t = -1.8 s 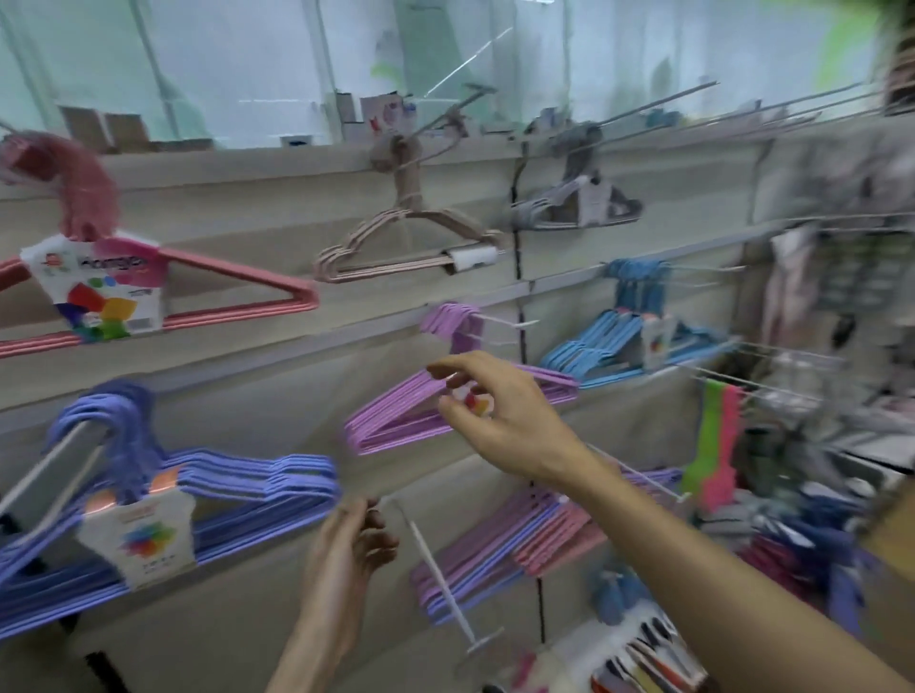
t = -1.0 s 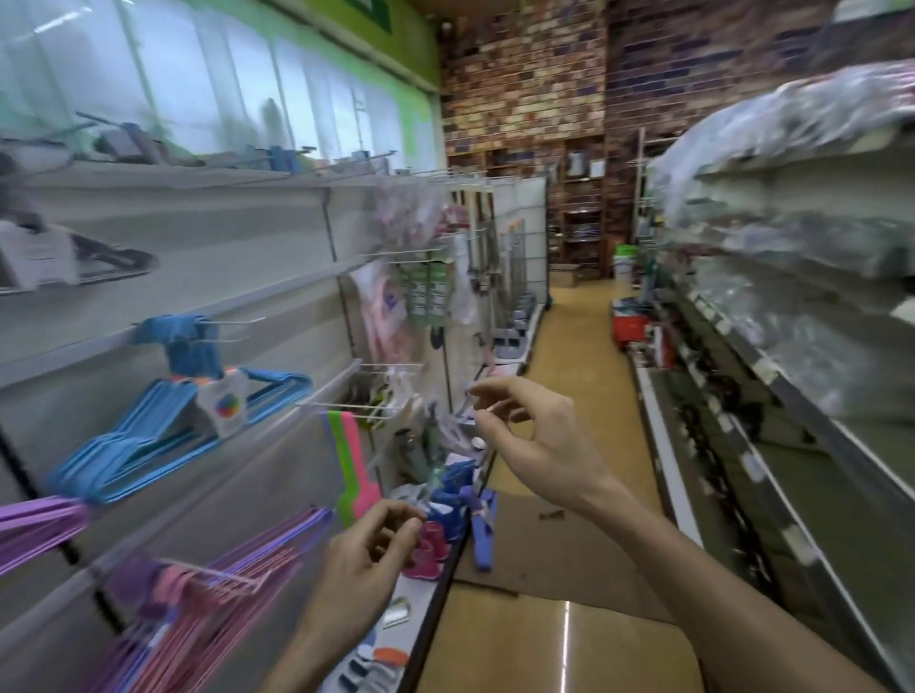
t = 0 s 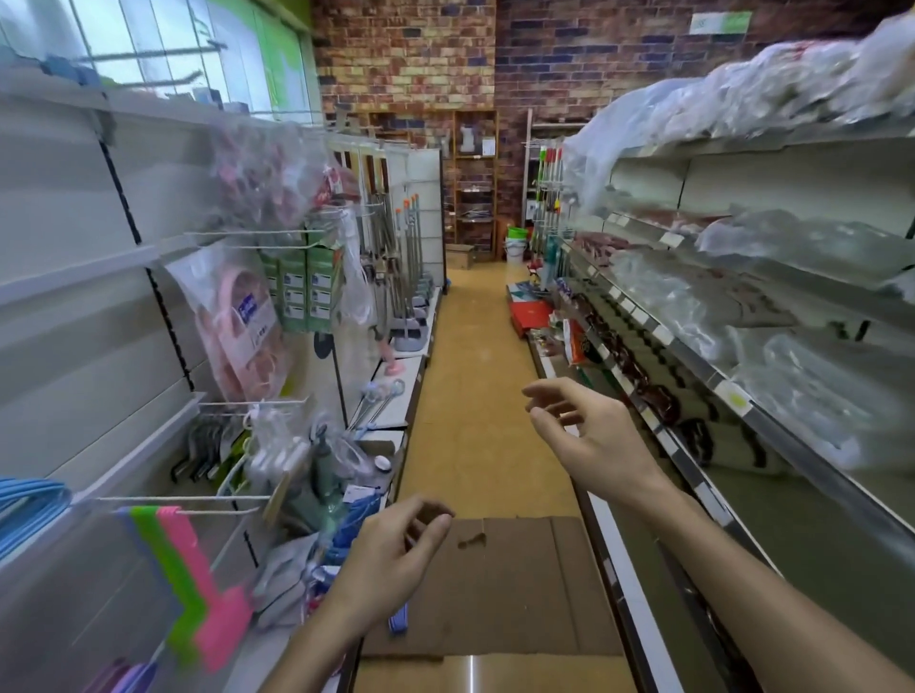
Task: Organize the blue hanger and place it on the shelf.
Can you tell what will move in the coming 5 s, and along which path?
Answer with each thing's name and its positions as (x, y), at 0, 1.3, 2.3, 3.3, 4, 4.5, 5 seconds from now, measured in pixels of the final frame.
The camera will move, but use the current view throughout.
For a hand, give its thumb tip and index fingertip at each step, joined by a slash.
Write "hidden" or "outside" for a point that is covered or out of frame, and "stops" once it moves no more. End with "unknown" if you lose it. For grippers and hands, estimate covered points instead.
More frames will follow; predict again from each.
bundle of blue hangers with white label: (399, 614) (399, 614) (393, 572) (414, 564) (451, 546) (469, 508) (453, 382)
left hand: (447, 517)/(455, 520) (411, 463)/(412, 462) (385, 546)/(381, 539) (401, 529)/(388, 519) (443, 512)/(432, 504) (452, 458)/(446, 449) (428, 363)/(421, 336)
right hand: (534, 409)/(522, 391) (457, 457)/(452, 456) (406, 588)/(407, 582) (414, 581)/(419, 578) (454, 557)/(461, 539) (477, 511)/(481, 500) (466, 356)/(471, 351)

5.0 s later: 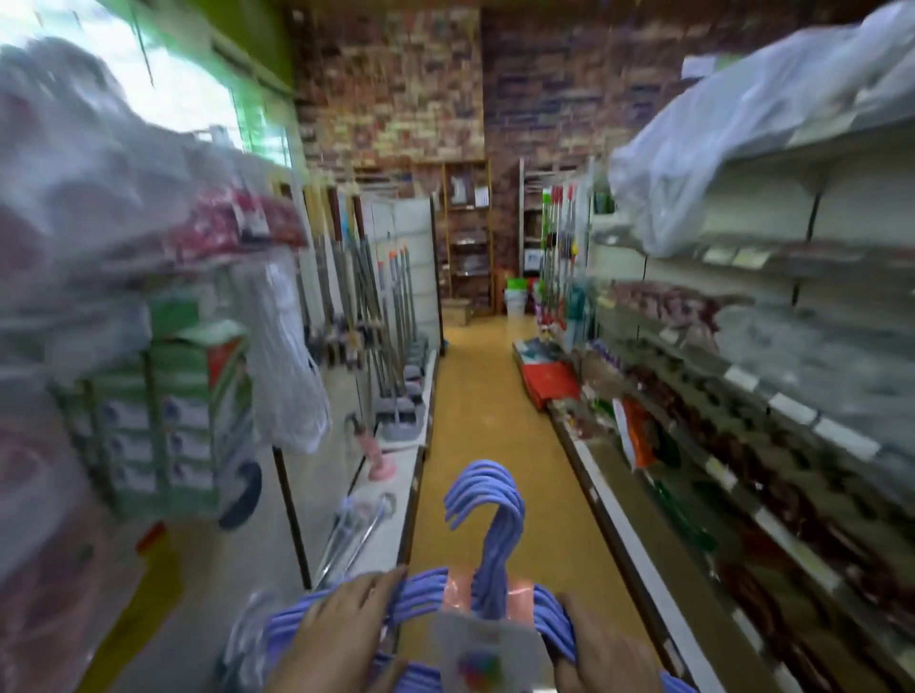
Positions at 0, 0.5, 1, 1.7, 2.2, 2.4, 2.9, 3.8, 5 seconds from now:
bundle of blue hangers with white label: (489, 629) (537, 406) (562, 377) hidden hidden hidden hidden hidden hidden
left hand: (431, 692)/(407, 563) (406, 387)/(371, 361) (345, 330)/(254, 307) unknown
right hand: (533, 623)/(538, 583) (601, 384)/(636, 401) (627, 310)/(630, 309) unknown

